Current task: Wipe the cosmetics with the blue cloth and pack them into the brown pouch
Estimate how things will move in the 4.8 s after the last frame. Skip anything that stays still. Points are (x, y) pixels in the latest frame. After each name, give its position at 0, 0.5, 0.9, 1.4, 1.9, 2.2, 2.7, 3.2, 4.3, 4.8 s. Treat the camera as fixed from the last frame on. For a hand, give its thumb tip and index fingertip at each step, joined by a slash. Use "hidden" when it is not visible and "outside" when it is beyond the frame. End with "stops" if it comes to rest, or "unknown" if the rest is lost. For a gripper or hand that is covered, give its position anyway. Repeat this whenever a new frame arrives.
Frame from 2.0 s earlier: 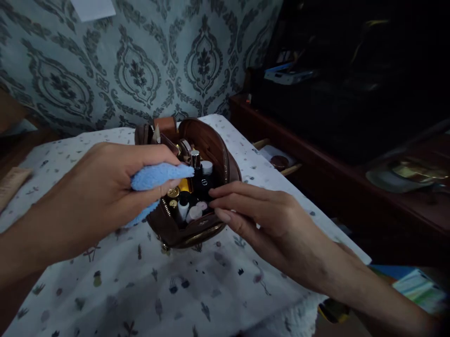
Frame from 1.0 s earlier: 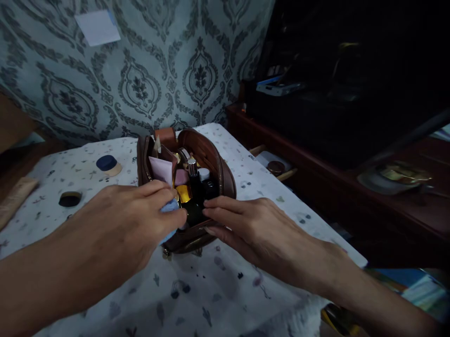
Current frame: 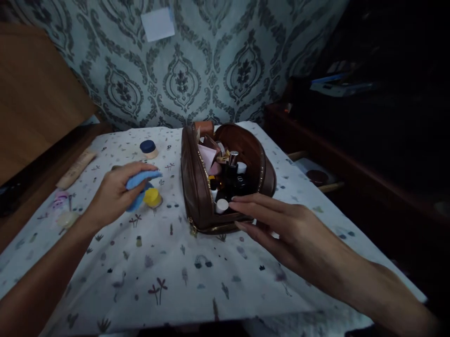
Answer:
blue cloth: (139, 185) (155, 201) (152, 202) (152, 202) (152, 206) (148, 210) (147, 215) (140, 221) (138, 224) (145, 224)
small jar with yellow lid: (153, 198) hidden hidden hidden hidden (160, 214) (153, 217) (146, 220) (137, 217) (140, 223)
left hand: (151, 177)/(157, 169) (159, 201)/(160, 189) (158, 201)/(160, 190) (157, 203)/(159, 191) (161, 206)/(161, 196) (152, 205)/(152, 204) (148, 206)/(150, 203) (144, 201)/(145, 198) (141, 202)/(152, 195) (157, 229)/(156, 205)
right hand: (243, 222)/(227, 207) (238, 215)/(224, 206) (237, 217)/(223, 204) (223, 220)/(209, 204) (182, 296)/(177, 261) (149, 240)/(158, 214) (145, 235)/(150, 213) (146, 235)/(147, 208) (142, 222)/(152, 204) (150, 208)/(156, 217)

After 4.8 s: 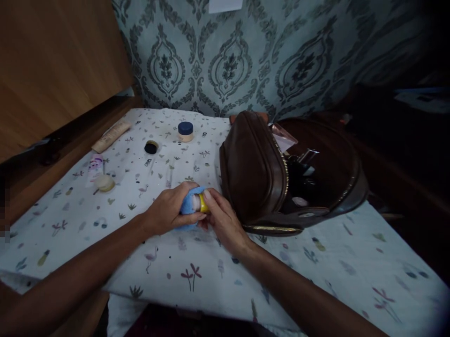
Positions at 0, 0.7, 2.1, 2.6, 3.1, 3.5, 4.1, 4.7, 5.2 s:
blue cloth: (188, 205) (184, 208) (183, 209) (180, 211) (180, 210) (181, 208) (176, 203) (182, 204) (196, 188)
small jar with yellow lid: (200, 203) (198, 197) (195, 211) (195, 204) (192, 204) (194, 205) (189, 200) (192, 196) (207, 181)
left hand: (204, 214)/(199, 189) (199, 201)/(193, 188) (188, 206)/(187, 194) (189, 186)/(187, 191) unknown
right hand: (203, 190)/(198, 201) (199, 200)/(198, 192) (199, 191)/(200, 205) (187, 211)/(194, 196) (187, 216)/(190, 190) (192, 214)/(191, 197) (192, 215)/(186, 188) (196, 210)/(196, 180) (198, 207)/(199, 181)

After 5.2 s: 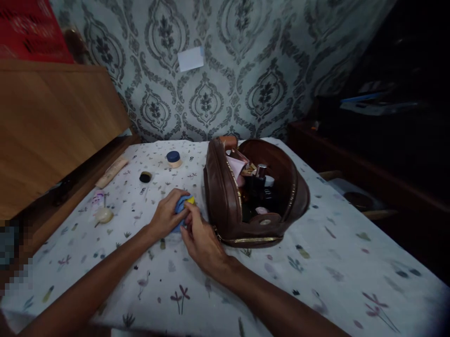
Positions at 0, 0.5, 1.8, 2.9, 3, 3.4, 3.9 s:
blue cloth: (180, 211) (173, 211) (161, 198) (178, 242) (179, 240) (179, 240) (164, 248)
cream jar with navy lid: (174, 159) (174, 159) (167, 185) (189, 231) (189, 227) (187, 225) (186, 230)
left hand: (187, 205)/(190, 198) (180, 194)/(182, 193) (170, 184)/(166, 175) (186, 237)/(191, 223) (188, 235)/(192, 221) (189, 237)/(189, 208) (178, 246)/(186, 215)
right hand: (183, 228)/(183, 204) (183, 233)/(175, 217) (181, 234)/(174, 228) unknown

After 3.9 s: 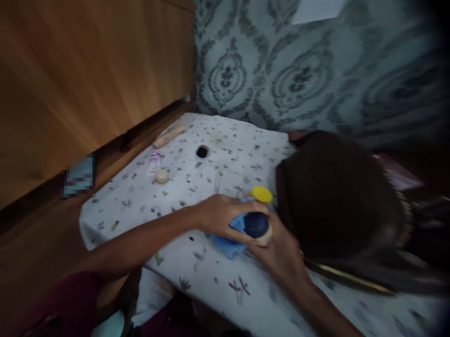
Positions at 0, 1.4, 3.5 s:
blue cloth: (231, 236) (246, 227) hidden
cream jar with navy lid: (258, 227) (283, 221) hidden
left hand: (254, 244)/(266, 213) (263, 226)/(254, 202) unknown
right hand: (244, 231)/(250, 216) (252, 234)/(262, 205) (388, 256)/(429, 203)

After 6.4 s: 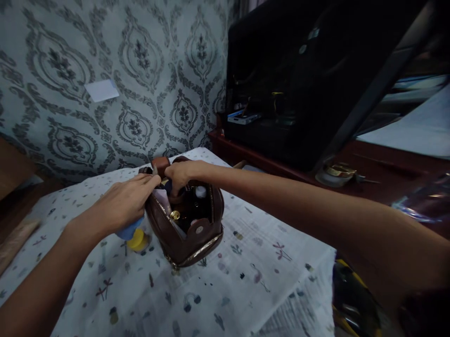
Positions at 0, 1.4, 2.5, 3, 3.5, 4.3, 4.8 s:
blue cloth: (129, 229) (119, 249) (116, 281) (110, 295) (109, 302) (104, 249) (123, 248)
small jar with yellow lid: (138, 241) (138, 241) (130, 258) (127, 259) (122, 275) (124, 254) (140, 248)
left hand: (142, 196)/(151, 195) (121, 213)/(132, 197) (113, 240)/(122, 253) (122, 240)/(130, 245) (115, 244)/(126, 251) (125, 199)/(133, 192) (143, 204)/(162, 191)
right hand: (175, 196)/(171, 187) (177, 185)/(180, 188) (127, 274)/(120, 256) (117, 280)/(118, 245) (111, 296)/(108, 261) (106, 277)/(110, 236) (124, 275)/(127, 230)

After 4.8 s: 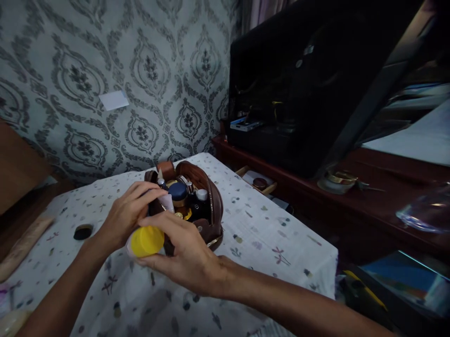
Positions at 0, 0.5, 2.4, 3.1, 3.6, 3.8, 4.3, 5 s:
blue cloth: (130, 242) (144, 243) (141, 224) stops
small jar with yellow lid: (145, 242) (148, 219) (175, 173) (170, 181) stops
left hand: (148, 204)/(166, 193) (156, 209)/(162, 197) (149, 194)/(167, 196) stops
right hand: (130, 264)/(134, 225) (137, 234)/(139, 204) (174, 180)/(172, 168) (172, 185)/(167, 180) (169, 187)/(167, 182) (170, 188)/(165, 181) (171, 192)/(169, 184) (180, 202)/(174, 187)

